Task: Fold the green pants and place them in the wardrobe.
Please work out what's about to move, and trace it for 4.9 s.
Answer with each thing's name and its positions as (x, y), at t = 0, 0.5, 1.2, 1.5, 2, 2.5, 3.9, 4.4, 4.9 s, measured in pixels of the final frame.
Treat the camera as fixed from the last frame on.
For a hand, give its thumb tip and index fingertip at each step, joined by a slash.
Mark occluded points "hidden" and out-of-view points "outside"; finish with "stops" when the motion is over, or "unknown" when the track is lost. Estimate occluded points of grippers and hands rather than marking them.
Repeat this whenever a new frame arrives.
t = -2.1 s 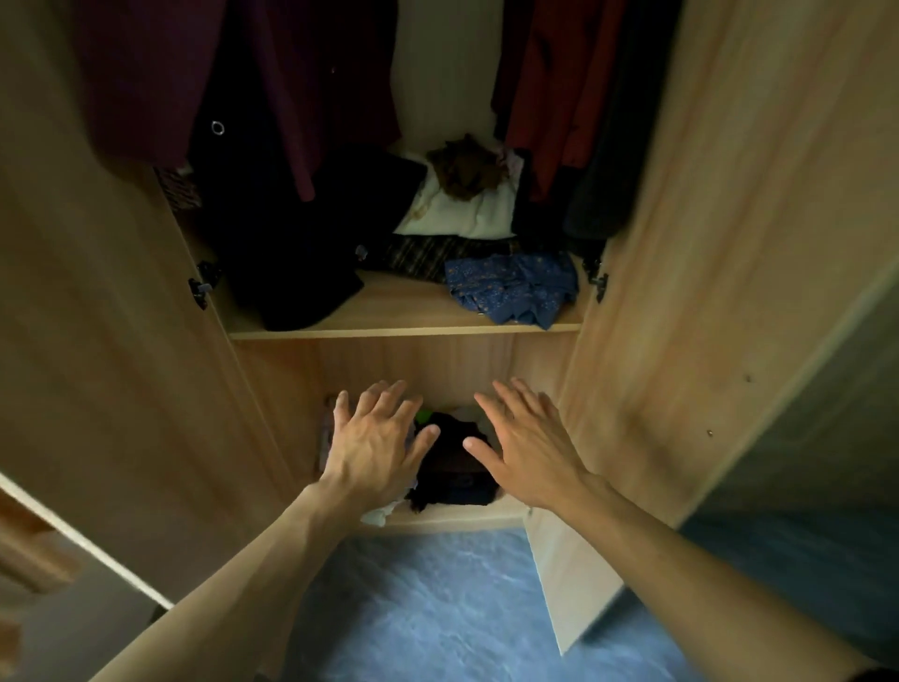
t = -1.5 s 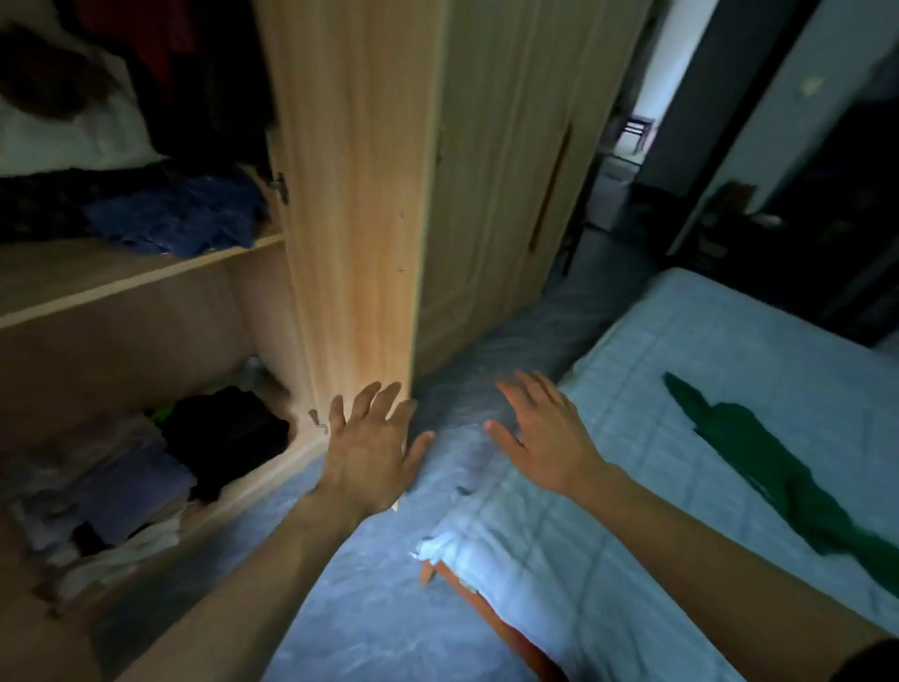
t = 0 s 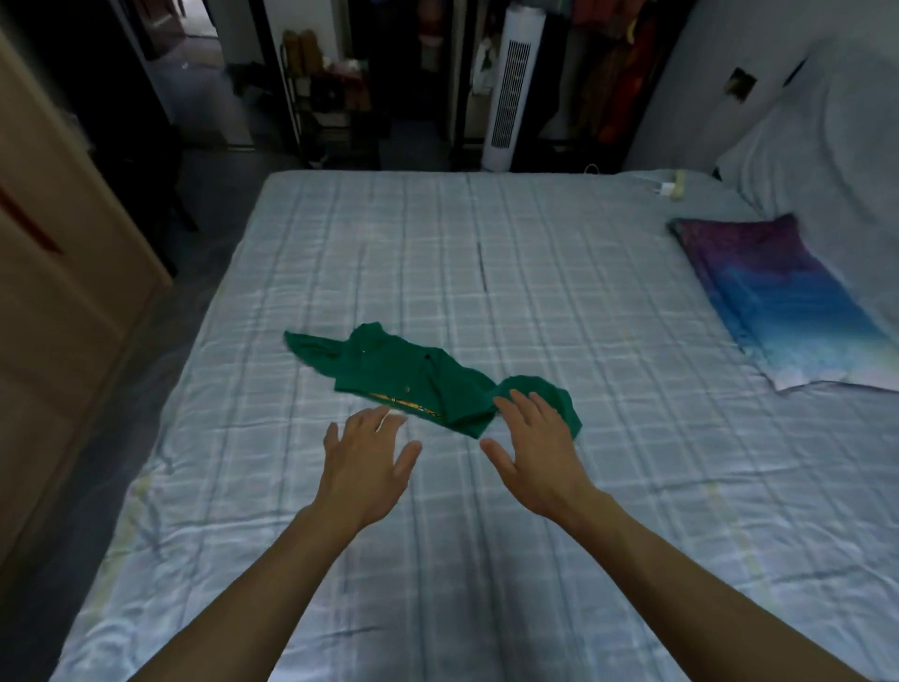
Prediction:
green pants: (428, 382) (428, 382) (429, 379) (428, 375) (426, 351) (439, 361) (453, 434) (479, 409) (503, 406)
left hand: (414, 441)/(401, 417) (400, 392)/(393, 376) (395, 415)/(403, 391) (393, 395)/(399, 387) (396, 363)/(398, 362) (418, 319)/(424, 315) (433, 300)/(452, 288) (385, 299)/(390, 280) (361, 254)/(362, 244)
right hand: (485, 438)/(500, 396) (443, 391)/(450, 365) (423, 414)/(419, 398) (433, 414)/(426, 403) (443, 365)/(437, 363) (481, 316)/(472, 314) (507, 407)/(506, 393) (619, 318)/(609, 303) (695, 265)/(675, 257)

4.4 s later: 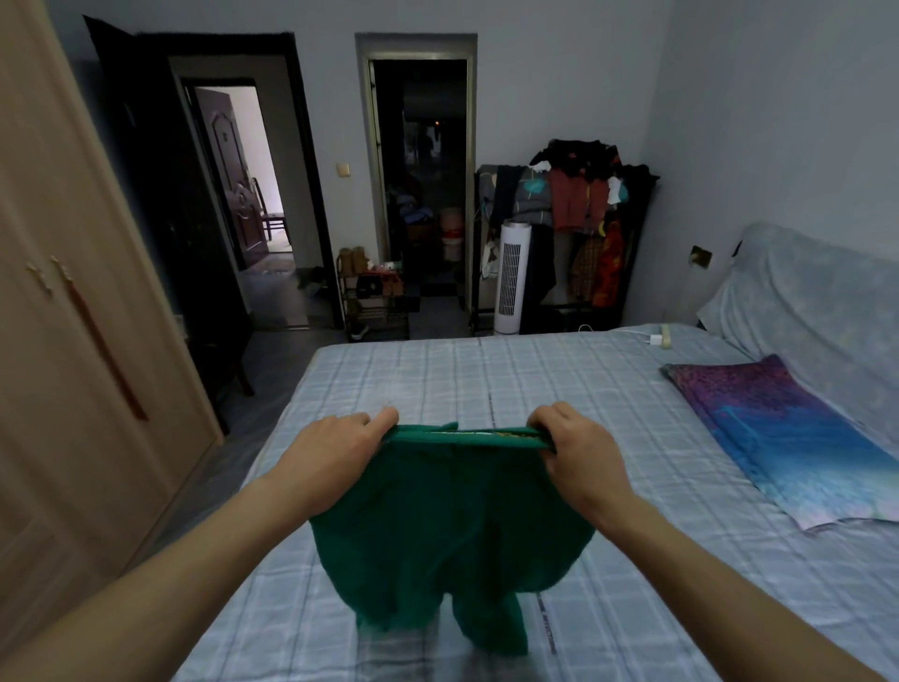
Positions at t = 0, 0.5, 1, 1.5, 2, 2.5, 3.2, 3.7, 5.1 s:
green pants: (452, 520) (468, 516) (482, 355) (491, 312) (469, 400) (450, 451) (442, 520) (462, 505) (419, 494)
left hand: (383, 437)/(386, 425) (368, 409)/(369, 403) (327, 209)/(345, 196) (298, 120)/(317, 102) (347, 244)/(347, 245) (392, 359)/(388, 377) (411, 371)/(438, 385) (404, 414)/(404, 389) (397, 408)/(399, 390)
right hand: (542, 445)/(533, 434) (580, 407)/(569, 402) (642, 168)/(625, 157) (692, 90)/(689, 71) (589, 236)/(592, 235) (489, 367)/(497, 375) (423, 406)/(440, 385) (488, 394)/(475, 380) (491, 423)/(493, 414)

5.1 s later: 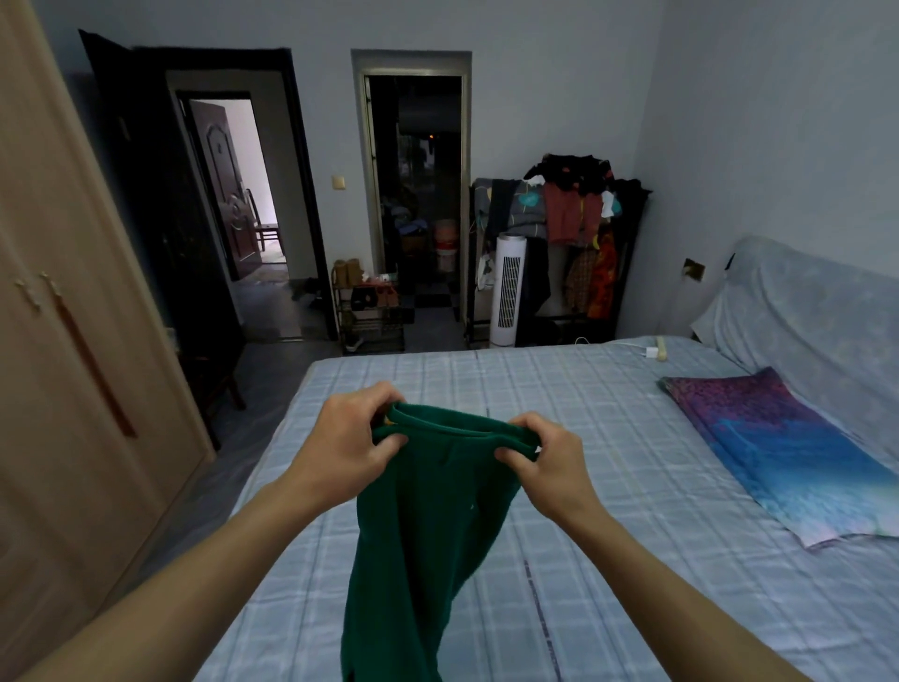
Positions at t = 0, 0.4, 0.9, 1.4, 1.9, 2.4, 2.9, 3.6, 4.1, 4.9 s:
green pants: (426, 527) (434, 516) (434, 398) (440, 328) (460, 638) outside outside outside outside outside
left hand: (403, 438)/(405, 420) (394, 423)/(394, 407) (405, 312)/(403, 299) (400, 310)/(397, 295) (410, 633)/(411, 613) outside outside (413, 611)/(413, 589) (447, 652)/(435, 618) outside
right hand: (499, 450)/(501, 441) (494, 419)/(493, 408) (477, 315)/(477, 305) (483, 306)/(481, 297) (525, 614)/(521, 598) outside outside (488, 600)/(483, 586) (448, 647)/(459, 613) outside/(465, 650)

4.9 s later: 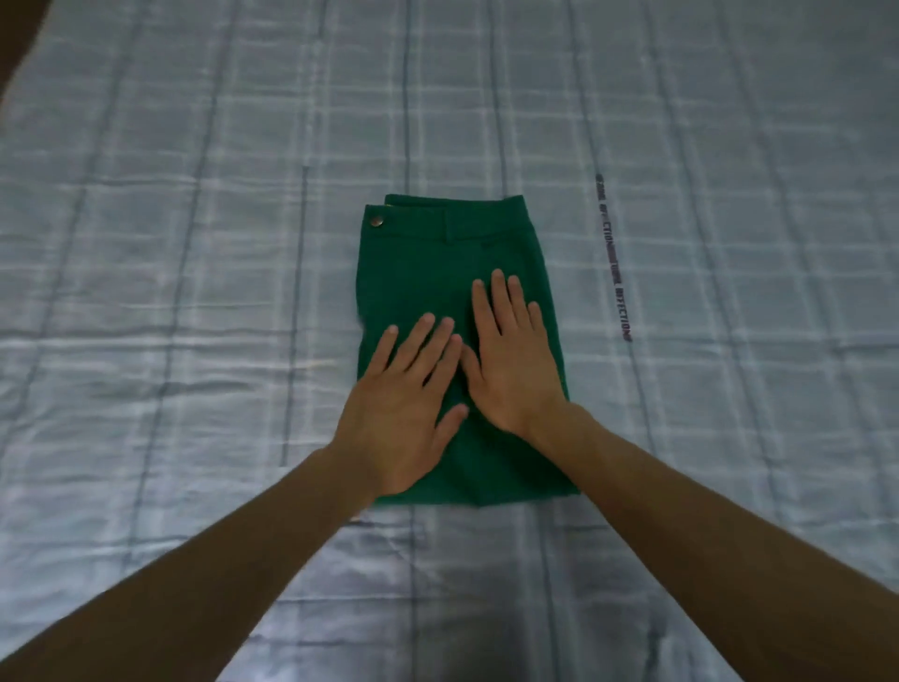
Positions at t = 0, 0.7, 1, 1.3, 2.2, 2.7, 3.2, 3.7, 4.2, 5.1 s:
green pants: (457, 337) (455, 357) (454, 353) (452, 314) (442, 265) (440, 260) (439, 244) hidden hidden hidden
left hand: (462, 403)/(449, 341) (389, 516)/(407, 443) (363, 494)/(388, 468) (367, 416)/(385, 382) (434, 251)/(427, 214) (437, 329)/(429, 269) (375, 314)/(400, 279) unknown
right hand: (462, 341)/(483, 283) (512, 493)/(495, 432) (554, 462)/(523, 441) (546, 381)/(531, 368) (450, 243)/(470, 201) (443, 297)/(461, 238) (512, 307)/(493, 267) unknown

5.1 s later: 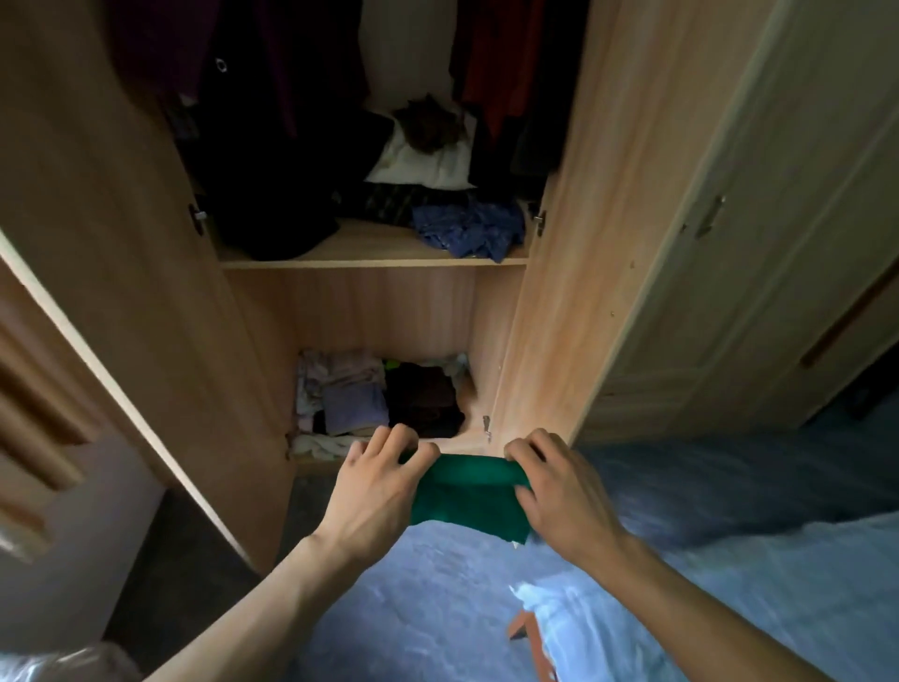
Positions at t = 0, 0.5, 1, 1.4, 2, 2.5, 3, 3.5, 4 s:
green pants: (471, 492) (423, 394) (373, 341) (359, 342) (351, 393) (358, 411) (354, 403) (354, 404) (361, 398)
left hand: (400, 502)/(423, 460) (372, 410)/(381, 383) (334, 353)/(340, 332) (331, 342)/(335, 334) (330, 398)/(333, 385) (337, 402)/(339, 393) (351, 403)/(347, 397) (353, 408)/(348, 395) (344, 350)/(340, 335)
right hand: (527, 491)/(514, 469) (460, 380)/(449, 365) (407, 326)/(394, 318) (388, 333)/(376, 326) (369, 387)/(363, 377) (369, 395)/(364, 386) (356, 403)/(356, 389) (356, 409)/(357, 394) (347, 350)/(349, 335)

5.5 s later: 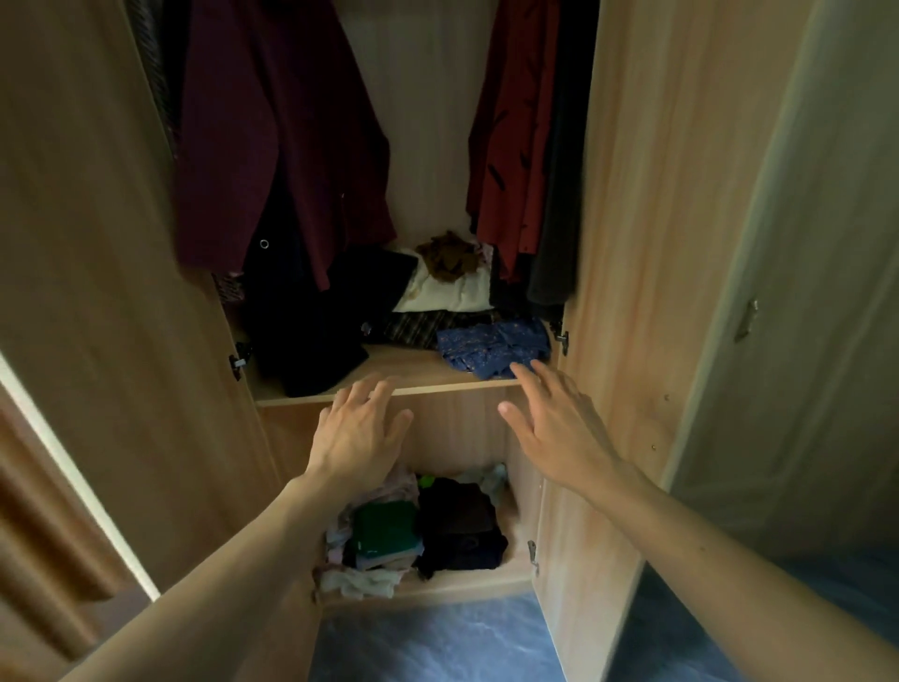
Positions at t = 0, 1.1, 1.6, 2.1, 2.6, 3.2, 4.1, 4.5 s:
light wood wardrobe door: (667, 309) (667, 309) (667, 309) (705, 193) (622, 195) (512, 191) (478, 197) (488, 202)
left hand: (407, 409)/(392, 379) (486, 379)/(474, 343) (638, 312)/(619, 287) (635, 284)/(616, 262) (577, 314)/(578, 287) (464, 314)/(454, 265) (409, 285)/(397, 241) (404, 285)/(392, 239)
right hand: (505, 400)/(518, 361) (628, 356)/(647, 309) (736, 284)/(798, 214) (713, 269)/(727, 265) (614, 266)/(611, 229) (461, 271)/(491, 187) (407, 258)/(433, 179) (425, 264)/(430, 190)

